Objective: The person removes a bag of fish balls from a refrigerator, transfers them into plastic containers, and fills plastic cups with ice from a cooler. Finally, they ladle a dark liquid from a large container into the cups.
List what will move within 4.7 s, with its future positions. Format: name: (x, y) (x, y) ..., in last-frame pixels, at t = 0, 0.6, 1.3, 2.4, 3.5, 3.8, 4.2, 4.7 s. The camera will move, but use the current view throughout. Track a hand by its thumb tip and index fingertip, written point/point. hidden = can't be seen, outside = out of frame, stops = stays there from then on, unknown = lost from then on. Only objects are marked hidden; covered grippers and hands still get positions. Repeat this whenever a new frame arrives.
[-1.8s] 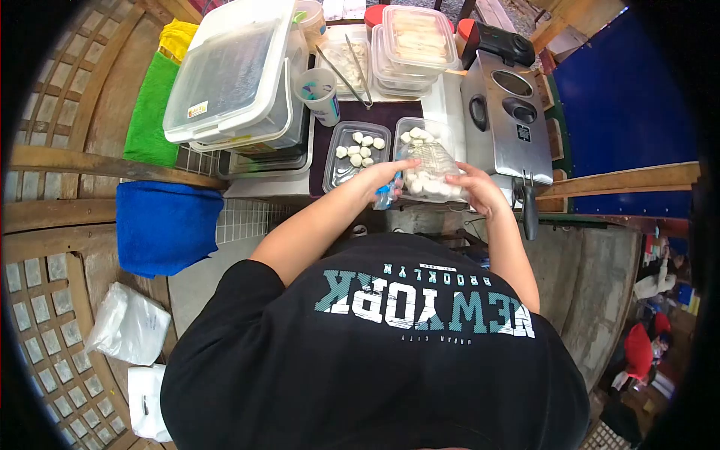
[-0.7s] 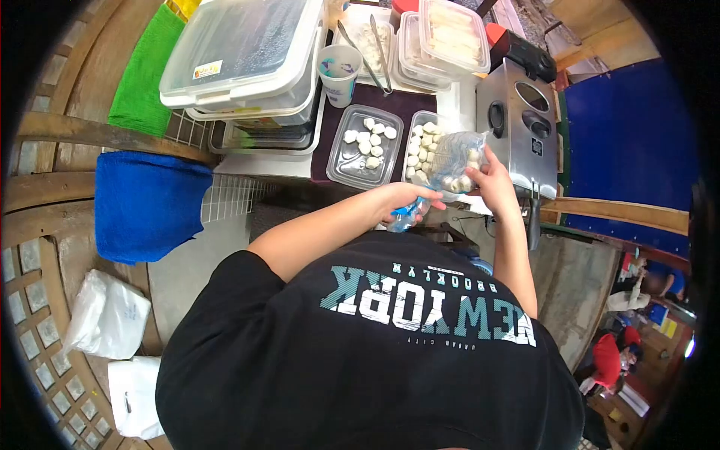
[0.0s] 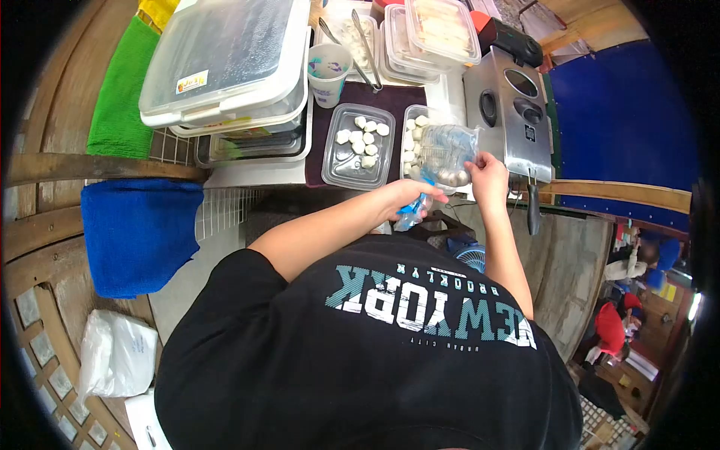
clear and blue fish ball bag: (448, 155) (450, 153) (460, 141) (395, 147) (500, 241) (516, 319) (500, 404) (496, 405)
left hand: (440, 192)/(444, 201) (443, 197)/(447, 207) (444, 189)/(446, 203) (356, 121)/(385, 121) (482, 247)/(483, 237) (505, 322)/(509, 316) (490, 404)/(497, 399) (508, 377)/(512, 375)
right hand: (469, 164)/(479, 151) (471, 167)/(482, 157) (479, 152)/(492, 143) (391, 201)/(410, 166) (484, 259)/(495, 254) (491, 334)/(512, 330) (484, 410)/(496, 408) (486, 411)/(490, 409)

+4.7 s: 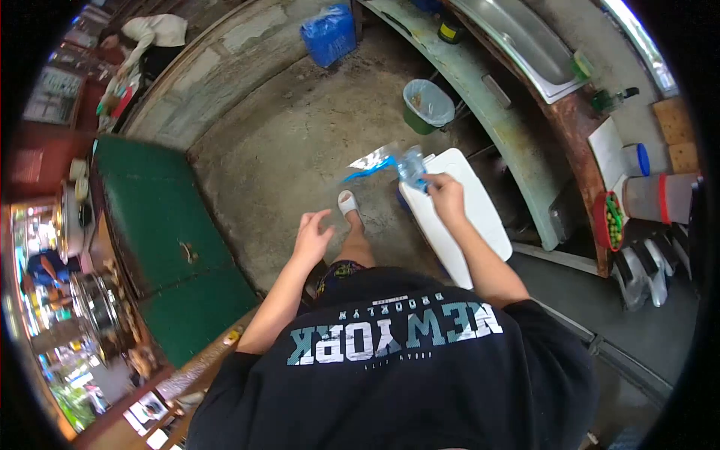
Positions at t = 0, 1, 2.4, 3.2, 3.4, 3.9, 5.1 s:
clear and blue fish ball bag: (411, 169) (419, 113) hidden hidden hidden hidden hidden
left hand: (332, 232)/(328, 213) (288, 177)/(286, 177) (452, 378)/(454, 376) (396, 441)/(400, 438) outside outside outside
right hand: (432, 188)/(426, 178) (423, 112)/(424, 113) (311, 346)/(309, 346) outside/(272, 448) (250, 445)/(254, 438) (249, 447)/(252, 441) outside/(253, 449)

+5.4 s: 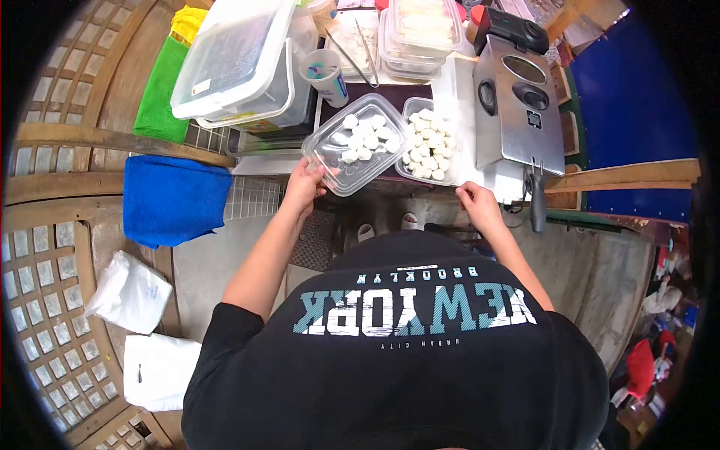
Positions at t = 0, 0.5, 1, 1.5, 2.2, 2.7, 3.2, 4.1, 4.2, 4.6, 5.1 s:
clear plastic container lid: (358, 144) (400, 129) (406, 125) (401, 117) (401, 122) (422, 121) (425, 115) (416, 123) (401, 120) (429, 122) (439, 138)
left hand: (323, 166)/(325, 159) (366, 130)/(367, 122) (371, 121)/(373, 114) (368, 104)/(369, 97) (374, 103)/(367, 96) (407, 110)/(395, 103) (417, 108)/(405, 103) (395, 109)/(385, 100) (374, 108)/(365, 97) (423, 157)/(435, 143) (419, 161)/(420, 143)
right hand: (459, 191)/(462, 194) (471, 197)/(473, 200) (473, 192)/(476, 195) (472, 179)/(475, 181) (470, 176)/(473, 176) (469, 176)/(471, 178) (471, 181)/(473, 182) (471, 187)/(473, 186) (471, 187)/(473, 186) (468, 185)/(470, 186) (465, 172)/(464, 173)

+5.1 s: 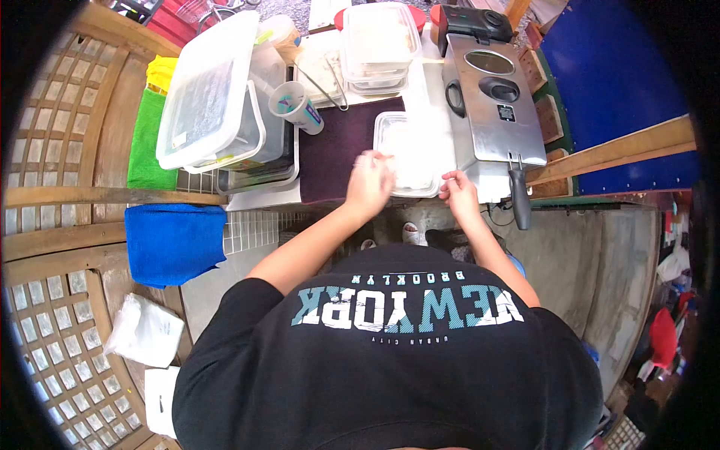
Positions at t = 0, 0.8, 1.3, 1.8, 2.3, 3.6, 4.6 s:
clear plastic container lid: (408, 152) (405, 154) (404, 157) (403, 158) (406, 154) (310, 37) (311, 58)
clear rectangular fish ball container: (408, 159) (406, 159) (406, 162) (406, 162) (408, 158) (311, 46) (313, 66)
metal tongs: (325, 83) (325, 83) (325, 83) (325, 83) (323, 77) (194, 218) (219, 199)
left hand: (393, 177)/(392, 160) (383, 105)/(386, 114) (413, 109)/(406, 111) (424, 114)/(418, 111) (339, 92)/(346, 97) (213, 275)/(230, 264) (225, 263)/(241, 250)
right hand: (444, 179)/(444, 180) (434, 176)/(437, 181) (435, 179)/(435, 188) (431, 185)/(430, 191) (434, 186)/(439, 192) (322, 46)/(328, 54) (325, 72)/(328, 80)

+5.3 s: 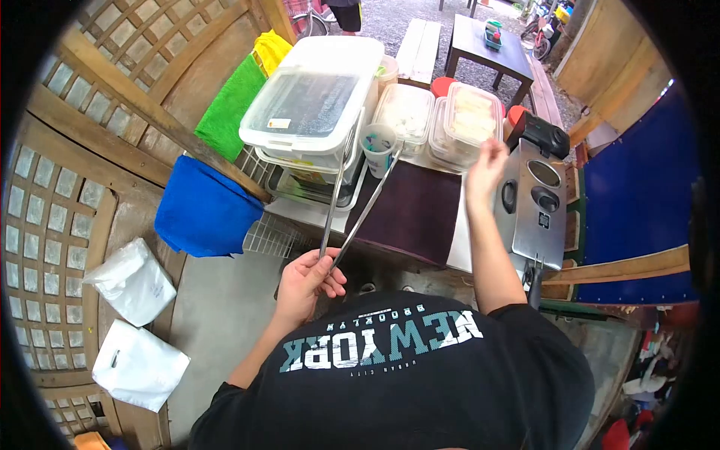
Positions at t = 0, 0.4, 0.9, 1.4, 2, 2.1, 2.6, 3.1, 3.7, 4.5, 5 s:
metal tongs: (350, 205) (374, 215) (405, 215) (403, 201) (405, 200) (405, 200) (405, 200) (405, 200) (405, 200) hidden hidden
lidded container of pale rolls: (472, 116) (452, 107) (436, 100) (436, 100) (436, 100) (436, 100) (436, 100) (436, 100) (436, 100) hidden hidden
left hand: (326, 256)/(339, 252) (344, 255)/(356, 257) (386, 237)/(389, 248) (397, 237)/(389, 237) (373, 286)/(372, 290) (380, 296)/(378, 299) (415, 349)/(410, 346) (409, 392)/(405, 387) (429, 380)/(424, 376) (455, 387)/(452, 381) (438, 433)/(440, 426)
right hand: (481, 142)/(484, 140) (473, 118)/(475, 119) (466, 179)/(469, 174) (463, 340)/(466, 340) (403, 400)/(403, 401) (397, 404)/(397, 405) (443, 419)/(443, 416) outside outside (322, 417)/(318, 413) outside

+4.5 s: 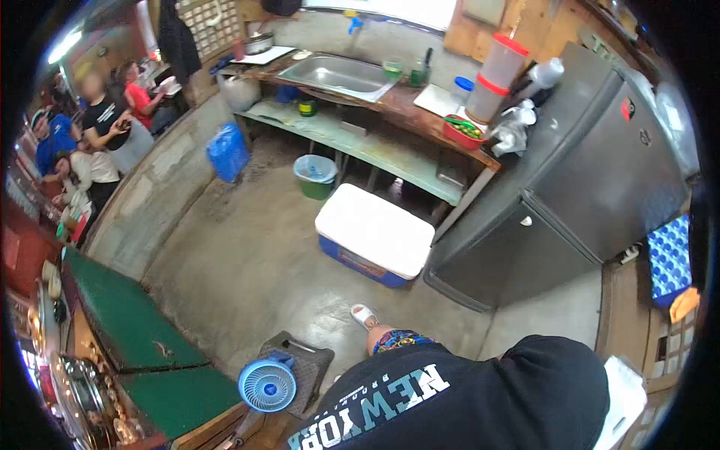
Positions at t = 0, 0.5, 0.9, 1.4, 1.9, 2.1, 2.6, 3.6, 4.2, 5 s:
clear plastic cup: hidden hidden hidden hidden hidden hidden hidden (434, 136) (366, 129) (338, 144)
clear plastic cup: hidden hidden hidden hidden hidden hidden hidden (439, 137) (372, 130) (387, 101)
left hand: (300, 386)/(302, 386) (323, 326)/(320, 330) (322, 191)/(323, 194) (380, 149)/(378, 156) (498, 107)/(498, 108) (513, 107)/(512, 106) (512, 110)/(511, 109) (428, 148)/(433, 135) (351, 125)/(359, 135) (334, 119)/(337, 131)
right hand: (449, 349)/(451, 350) (509, 130)/(516, 122) (530, 106)/(538, 99) (530, 104)/(539, 97) (534, 111)/(537, 101) (535, 113)/(536, 102) (531, 113)/(534, 102) (444, 138)/(453, 124) (376, 127)/(378, 104) (391, 118)/(397, 92)

